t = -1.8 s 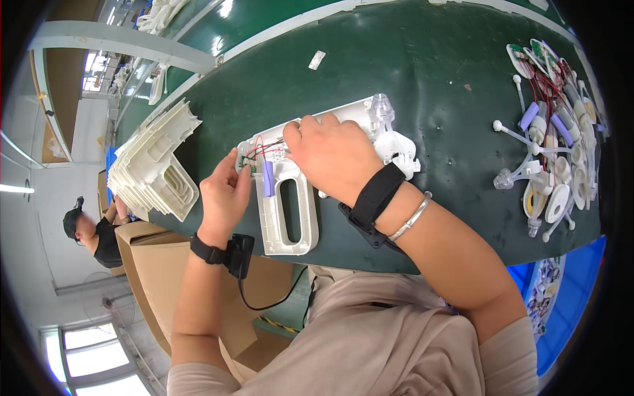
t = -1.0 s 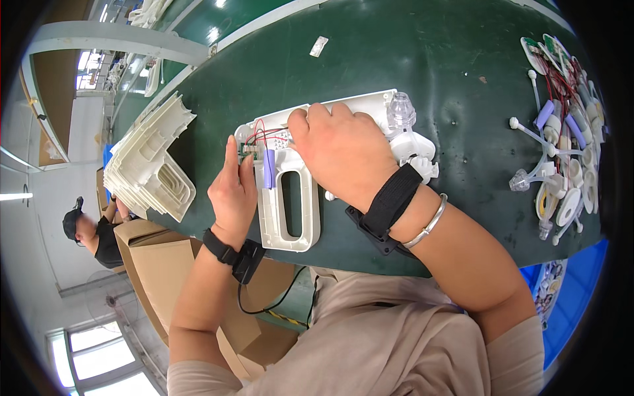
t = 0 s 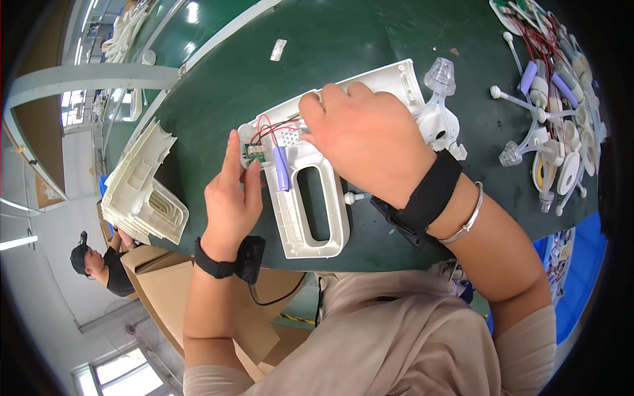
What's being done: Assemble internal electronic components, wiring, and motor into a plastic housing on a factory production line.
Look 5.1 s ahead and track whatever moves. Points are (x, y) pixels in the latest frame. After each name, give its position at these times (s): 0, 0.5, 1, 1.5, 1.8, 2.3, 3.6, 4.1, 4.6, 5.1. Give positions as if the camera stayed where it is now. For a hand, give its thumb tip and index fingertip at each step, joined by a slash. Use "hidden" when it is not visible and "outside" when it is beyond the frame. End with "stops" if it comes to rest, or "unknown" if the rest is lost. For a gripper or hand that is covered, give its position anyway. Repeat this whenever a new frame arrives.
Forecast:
white plastic housing half: (307, 153) (307, 158) (308, 159) (309, 158) (308, 159) (309, 161) (310, 164) (312, 166) (309, 209) (309, 209)
wired motor, battery and nozzle assembly: (302, 124) (298, 128) (302, 127) (308, 127) (311, 127) (317, 132) (313, 135) (301, 136) (308, 133) (315, 124)
left hand: (251, 166)/(235, 132) (253, 169)/(235, 135) (244, 166)/(229, 137) (244, 161)/(234, 136) (248, 157)/(239, 130) (250, 164)/(237, 136) (252, 167)/(242, 138) (255, 173)/(238, 145) (302, 182)/(283, 157) (297, 208)/(282, 176)
right hand: (319, 133)/(330, 114) (320, 133)/(330, 117) (319, 136)/(331, 117) (333, 129)/(336, 119) (326, 138)/(334, 119) (335, 140)/(335, 121) (331, 149)/(326, 114) (325, 141)/(327, 115) (324, 140)/(329, 116) (320, 134)/(333, 115)

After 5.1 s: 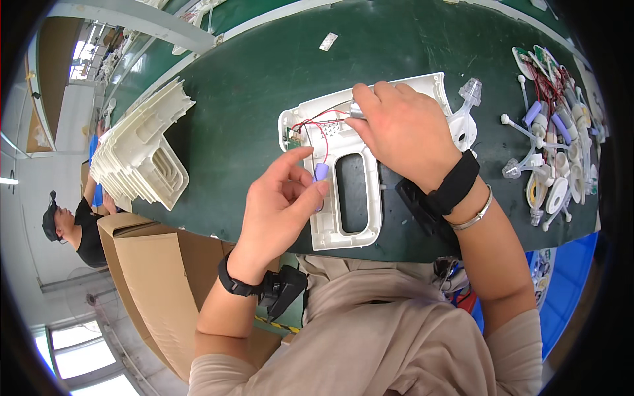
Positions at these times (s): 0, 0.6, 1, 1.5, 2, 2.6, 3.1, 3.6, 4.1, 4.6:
wired motor, battery and nozzle assembly: (355, 111) (378, 111) (379, 115) (385, 115) (367, 116) (369, 118) (435, 142) (411, 157) (431, 151) (368, 100)
left hand: (320, 186)/(309, 153) (317, 200)/(302, 175) (330, 213)/(316, 192) (328, 207)/(321, 187) (330, 200)/(328, 176) (321, 165)/(320, 134) (451, 101)/(436, 94) (415, 119)/(414, 113) (443, 119)/(435, 122) (353, 158)/(342, 93)
right hand: (354, 122)/(370, 107) (338, 163)/(316, 153) (335, 163)/(326, 159) (334, 169)/(336, 166) (363, 166)/(339, 151) (463, 145)/(477, 102) (429, 183)/(450, 139) (467, 134)/(453, 117) (455, 114)/(453, 74) (434, 42)/(452, 50)

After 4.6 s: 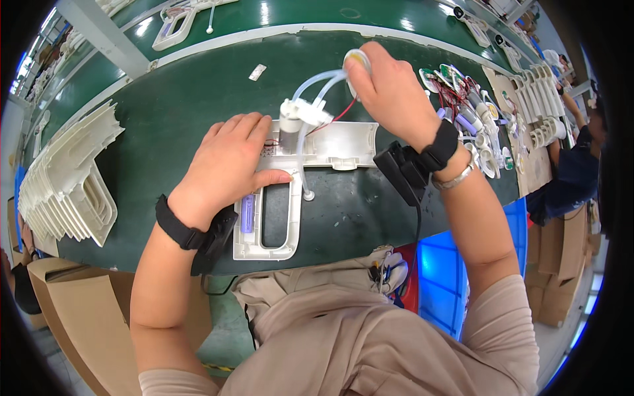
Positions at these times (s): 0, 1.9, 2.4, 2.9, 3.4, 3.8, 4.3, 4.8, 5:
wired motor, battery and nozzle assembly: (295, 121) (347, 128) (346, 144) (340, 135) (300, 131) (298, 123) (295, 139) (316, 142) (317, 140)
left hand: (279, 177)/(269, 118) (313, 159)/(312, 129) (324, 142)/(323, 137) (319, 138)/(327, 121) (275, 159)/(268, 143) (276, 157)/(275, 151) (271, 160)/(274, 125) (302, 156)/(303, 117) (301, 154)/(304, 120)
right hand: (353, 69)/(367, 76) (377, 121)/(365, 111) (367, 145)/(353, 132) (362, 170)/(344, 148) (317, 138)/(304, 116) (308, 139)/(303, 114) (336, 159)/(332, 137) (339, 162)/(331, 158) (338, 162)/(330, 157)

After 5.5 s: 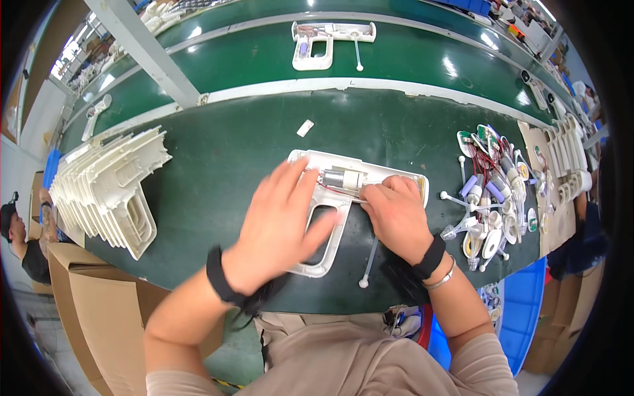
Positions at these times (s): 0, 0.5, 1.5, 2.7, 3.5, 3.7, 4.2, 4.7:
white plastic housing half: (335, 196) (277, 87) (272, 35) stops
wired motor, battery and nozzle assembly: (343, 178) (285, 79) (261, 29) stops
white plastic housing half: (129, 183) (129, 183) (130, 172) (298, 189) stops
wired motor, battery and nozzle assembly: hidden hidden hidden (503, 183) (507, 180) (524, 181) (574, 177) (595, 123)
wired motor, battery and nozzle assembly: hidden hidden hidden (518, 169) (519, 175) (523, 178) (551, 165) (509, 165)
left hand: (334, 228)/(317, 170) (268, 135)/(241, 102) (153, 151)/(143, 135) (421, 150)/(419, 134) (499, 132)/(499, 122) (515, 144)/(522, 134) (571, 127)/(581, 109) unknown
right hand: (369, 206)/(365, 202) (360, 219)/(358, 206) (351, 230)/(351, 220) (531, 191)/(529, 182) (524, 159)/(529, 153) (543, 155)/(547, 150) (585, 151)/(589, 147) (538, 160)/(537, 161)

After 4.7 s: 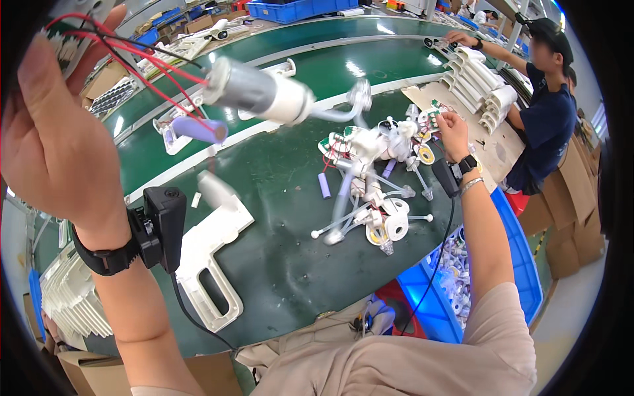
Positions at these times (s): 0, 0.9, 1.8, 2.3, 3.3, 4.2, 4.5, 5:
white plastic housing half: (205, 252) (205, 252) (205, 252) (205, 252) (205, 252) (205, 252) (191, 280) (191, 279)
wired motor, battery and nozzle assembly: (258, 94) (148, 170) (238, 217) (251, 242) (217, 240) (203, 260) (201, 261) (198, 258)
wired motor, battery and nozzle assembly: (406, 139) (391, 155) (391, 155) (391, 155) hidden hidden hidden hidden
right hand: (435, 115)/(436, 116) (403, 115)/(405, 96) (241, 222)/(240, 198) (257, 255)/(254, 232) (227, 248)/(220, 232) (205, 272)/(206, 257) (204, 272)/(205, 257) (203, 269)/(200, 253)

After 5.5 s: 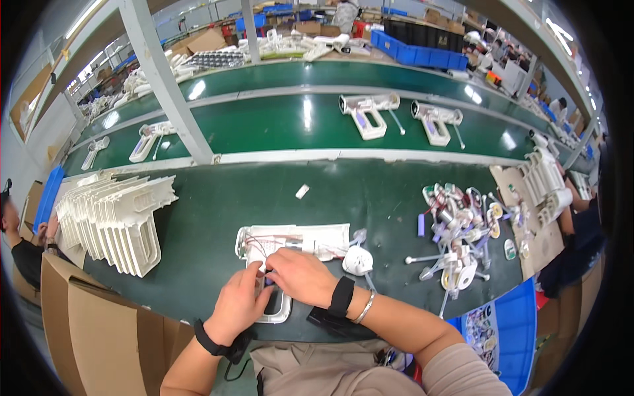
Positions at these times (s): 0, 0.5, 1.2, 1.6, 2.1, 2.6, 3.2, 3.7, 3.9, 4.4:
wired motor, battery and nozzle assembly: (302, 243) (305, 243) (307, 238) (312, 235) (305, 237) (305, 238) (303, 239) (303, 240) (302, 239) (276, 244)
left hand: (269, 286)/(263, 265) (257, 277)/(247, 257) (255, 292)/(252, 273) (253, 291)/(252, 275) (250, 290)/(249, 275) (254, 290)/(252, 276) (252, 288)/(254, 266) (253, 288)/(254, 266) (252, 287)/(254, 267) (257, 288)/(259, 268)
right hand: (271, 274)/(273, 267) (264, 265)/(253, 256) (264, 257)/(263, 256) (260, 254)/(261, 254) (257, 255)/(259, 256) (263, 259)/(264, 259) (260, 262)/(260, 260) (261, 264)/(263, 263) (260, 264)/(263, 264) (296, 270)/(289, 257)

